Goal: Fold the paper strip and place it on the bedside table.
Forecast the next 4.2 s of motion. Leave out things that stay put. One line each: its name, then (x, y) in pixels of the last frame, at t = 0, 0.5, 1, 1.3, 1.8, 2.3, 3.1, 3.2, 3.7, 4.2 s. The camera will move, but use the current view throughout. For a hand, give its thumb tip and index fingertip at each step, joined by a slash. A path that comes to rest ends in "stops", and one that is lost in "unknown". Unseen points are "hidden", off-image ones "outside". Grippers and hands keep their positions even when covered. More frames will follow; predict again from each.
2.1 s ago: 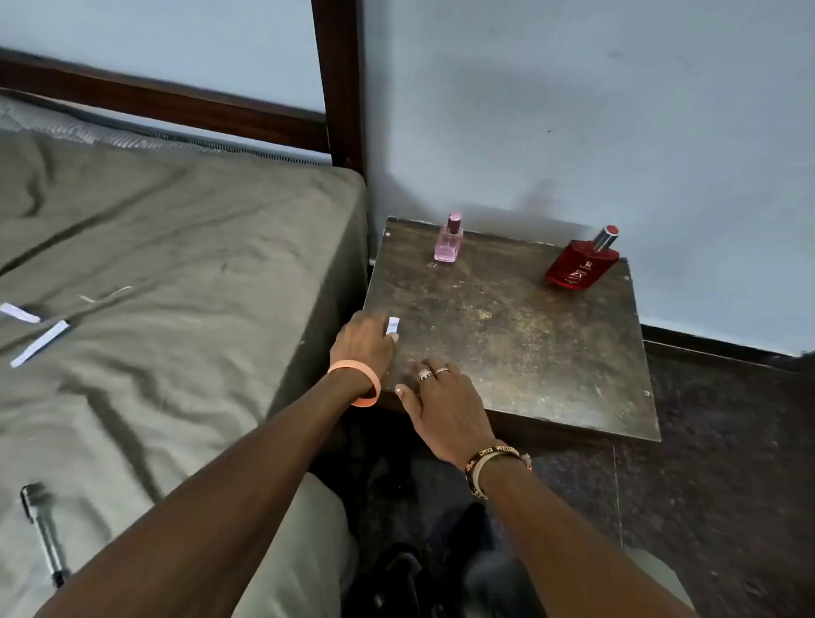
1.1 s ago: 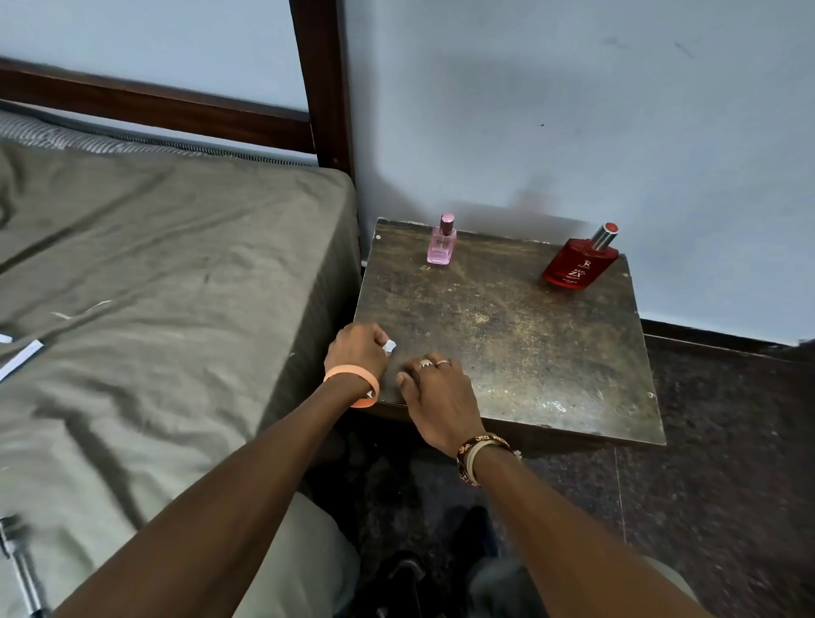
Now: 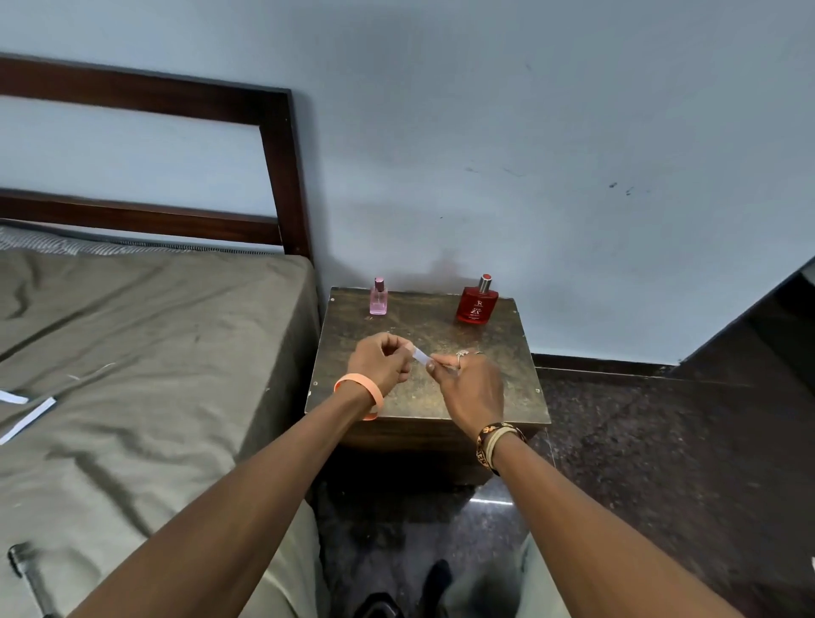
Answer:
white paper strip: (422, 357) (409, 356) (413, 365) (408, 369) (402, 371) (374, 372) (409, 383) (409, 387) (446, 376) (458, 375)
left hand: (408, 347)/(410, 349) (400, 347)/(401, 346) (408, 358)/(409, 359) (402, 361)/(404, 364) (399, 366)/(400, 369) (370, 366)/(371, 372) (386, 350)/(381, 354) (414, 359)/(413, 369) (450, 361)/(447, 361) (457, 360)/(456, 360)
right hand: (428, 363)/(430, 354) (406, 366)/(408, 365) (405, 360)/(410, 380) (404, 365)/(407, 374) (395, 368)/(396, 377) (379, 365)/(375, 369) (404, 377)/(415, 365) (404, 373)/(417, 362) (443, 388)/(454, 378) (460, 386)/(470, 375)

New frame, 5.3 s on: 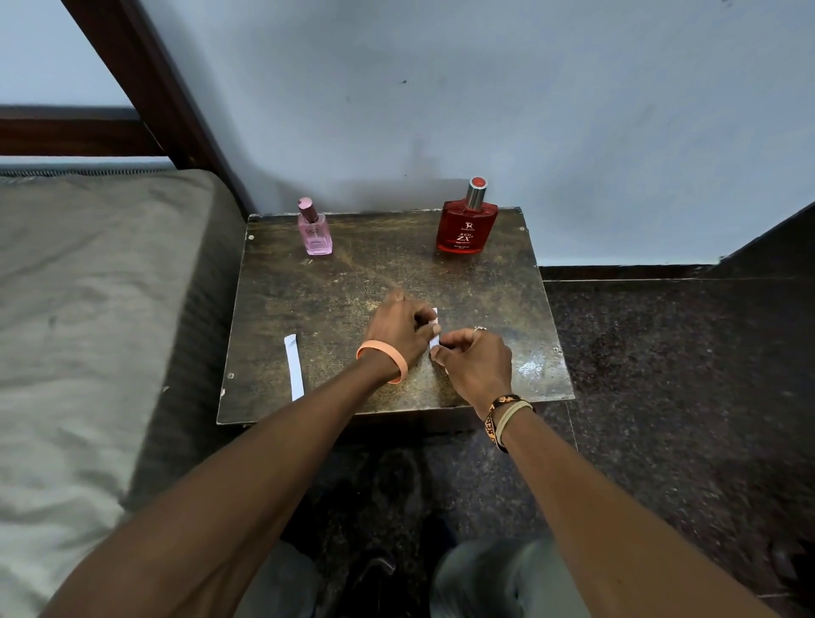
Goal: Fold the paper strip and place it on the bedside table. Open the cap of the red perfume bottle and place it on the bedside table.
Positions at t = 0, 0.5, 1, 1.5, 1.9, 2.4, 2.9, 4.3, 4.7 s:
red perfume bottle: (466, 227) (466, 227) (466, 226) (479, 240) (521, 307) (514, 328) (513, 330) (523, 336) (521, 339)
silver perfume cap with red top: (476, 192) (476, 192) (476, 192) (492, 208) (543, 278) (534, 306) stops
left hand: (436, 325)/(432, 321) (414, 276)/(406, 262) (446, 231)/(435, 198) (459, 244)/(463, 222) (501, 310)/(505, 291) (494, 334)/(497, 313) (495, 328)/(500, 300) (538, 313)/(535, 291) (533, 318)/(540, 287)
right hand: (432, 346)/(437, 344) (475, 300)/(498, 285) (474, 233)/(502, 200) (490, 241)/(497, 219) (538, 312)/(547, 288) (530, 342)/(540, 315) (514, 344)/(527, 318) (514, 335)/(524, 336) (515, 337)/(523, 337)

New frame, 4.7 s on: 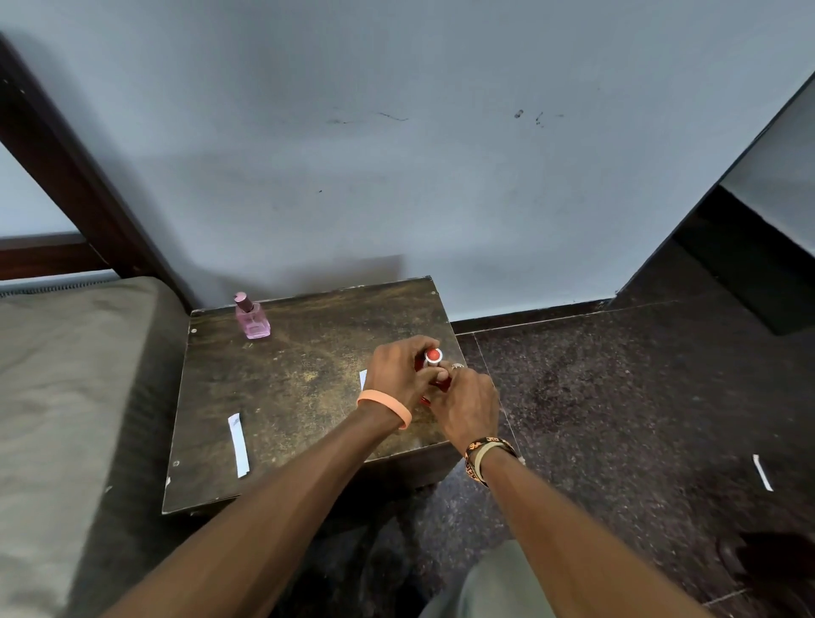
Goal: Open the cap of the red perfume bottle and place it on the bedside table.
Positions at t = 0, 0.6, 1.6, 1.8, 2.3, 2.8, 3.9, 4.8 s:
left hand: (435, 366)/(437, 340) (436, 369)/(436, 345) (433, 373)/(431, 346) (432, 374)/(437, 340) (433, 375)/(432, 351) (425, 373)/(438, 341) (420, 372)/(434, 343) (428, 369)/(432, 344)

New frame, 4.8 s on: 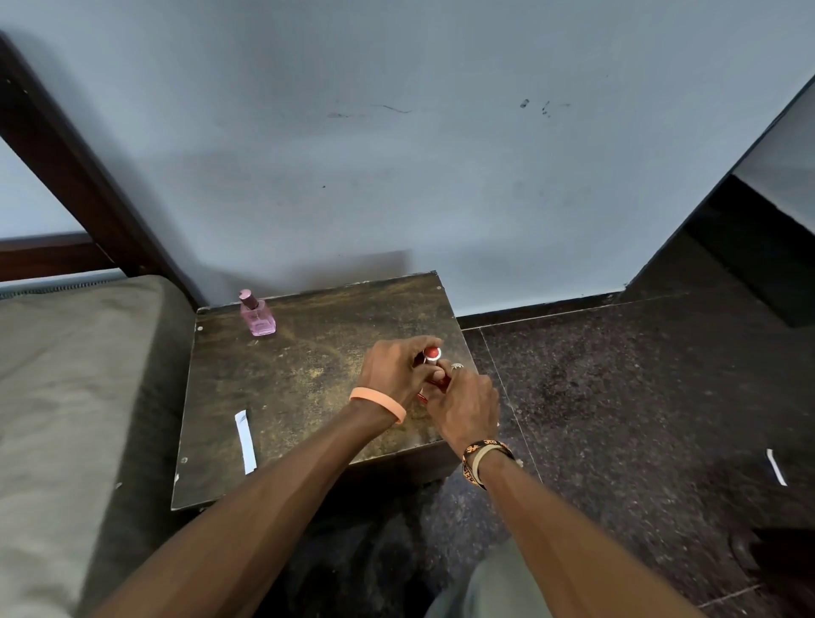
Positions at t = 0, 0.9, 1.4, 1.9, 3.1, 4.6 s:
silver perfume cap with red top: (432, 356) (431, 357) (432, 360) (429, 361) (416, 342) (239, 363)
left hand: (434, 365)/(438, 339) (440, 373)/(437, 337) (428, 369)/(439, 345) (428, 369)/(434, 346) (426, 341)/(419, 338) (231, 376)/(239, 346)
right hand: (422, 382)/(435, 381) (428, 381)/(434, 382) (415, 384)/(433, 383) (415, 384)/(432, 386) (416, 382)/(433, 369) (229, 375)/(222, 348)

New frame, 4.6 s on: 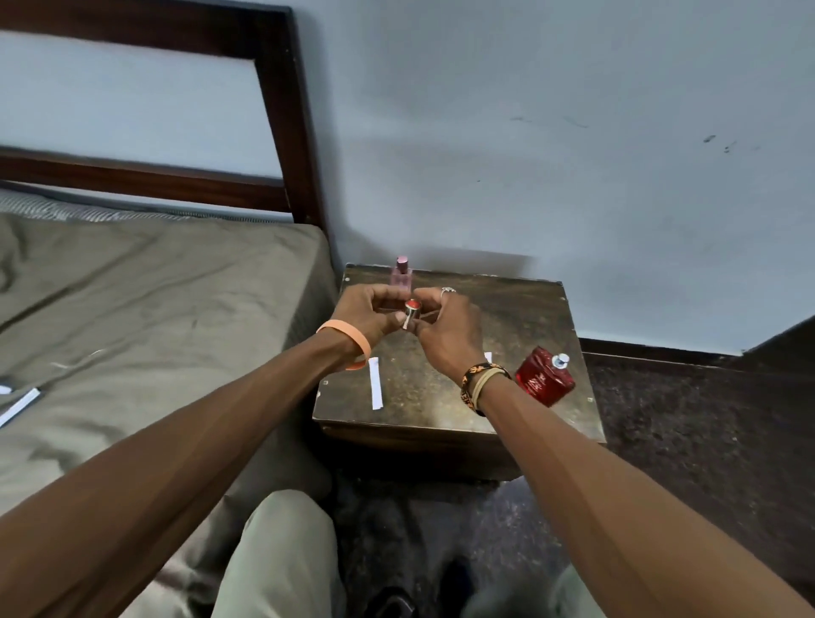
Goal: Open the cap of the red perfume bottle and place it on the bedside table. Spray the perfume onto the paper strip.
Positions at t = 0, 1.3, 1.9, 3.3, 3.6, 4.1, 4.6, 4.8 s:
white paper strip: (489, 358) (489, 358) (489, 358) (486, 347) (486, 352) (491, 362) (504, 366) (508, 365)
red perfume bottle: (544, 377) (544, 377) (544, 377) (544, 377) (544, 377) (530, 365) (555, 355) (567, 358)
silver perfume cap with red top: (410, 313) (357, 336) stops
left hand: (399, 322)/(409, 299) (338, 327)/(336, 309) (472, 360)/(474, 350) (483, 338)/(482, 336) (491, 346)/(487, 339) (498, 348)/(498, 349) (511, 348)/(520, 349) (514, 348)/(524, 348)
right hand: (403, 321)/(402, 298) (413, 347)/(399, 326) (490, 375)/(485, 360) (503, 362)/(524, 350) (534, 378)/(593, 364) (526, 359)/(548, 342) (542, 339)/(576, 295) (562, 349)/(549, 315)

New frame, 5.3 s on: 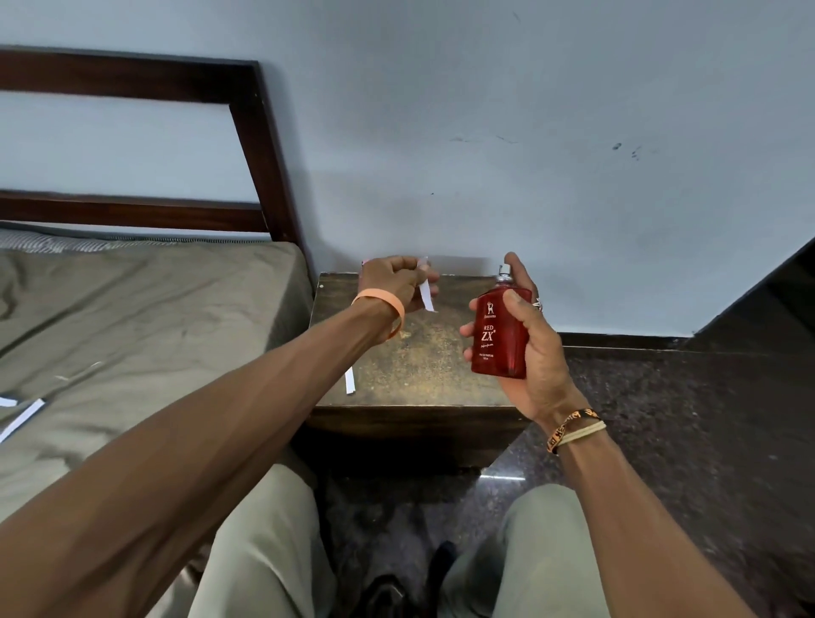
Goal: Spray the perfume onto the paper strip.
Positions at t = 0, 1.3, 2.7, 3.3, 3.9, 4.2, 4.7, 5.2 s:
white paper strip: (425, 288) (428, 286) (422, 302) (437, 348) (479, 347) (488, 349) (473, 349) (314, 327)
red perfume bottle: (500, 330) (449, 330) (452, 336) (468, 358) (504, 345) (512, 349) (510, 349) (494, 347)
left hand: (425, 272)/(426, 270) (431, 271)/(432, 270) (422, 286)/(427, 286) (446, 332)/(453, 336) (486, 333)/(491, 335) (495, 337)/(500, 338) (480, 339)/(486, 338) (316, 312)/(321, 312)
right hand: (500, 297)/(504, 258) (429, 336)/(438, 284) (422, 336)/(463, 273) (448, 368)/(478, 315) (493, 362)/(511, 311) (503, 365)/(517, 319) (491, 365)/(521, 318) (428, 324)/(441, 298)

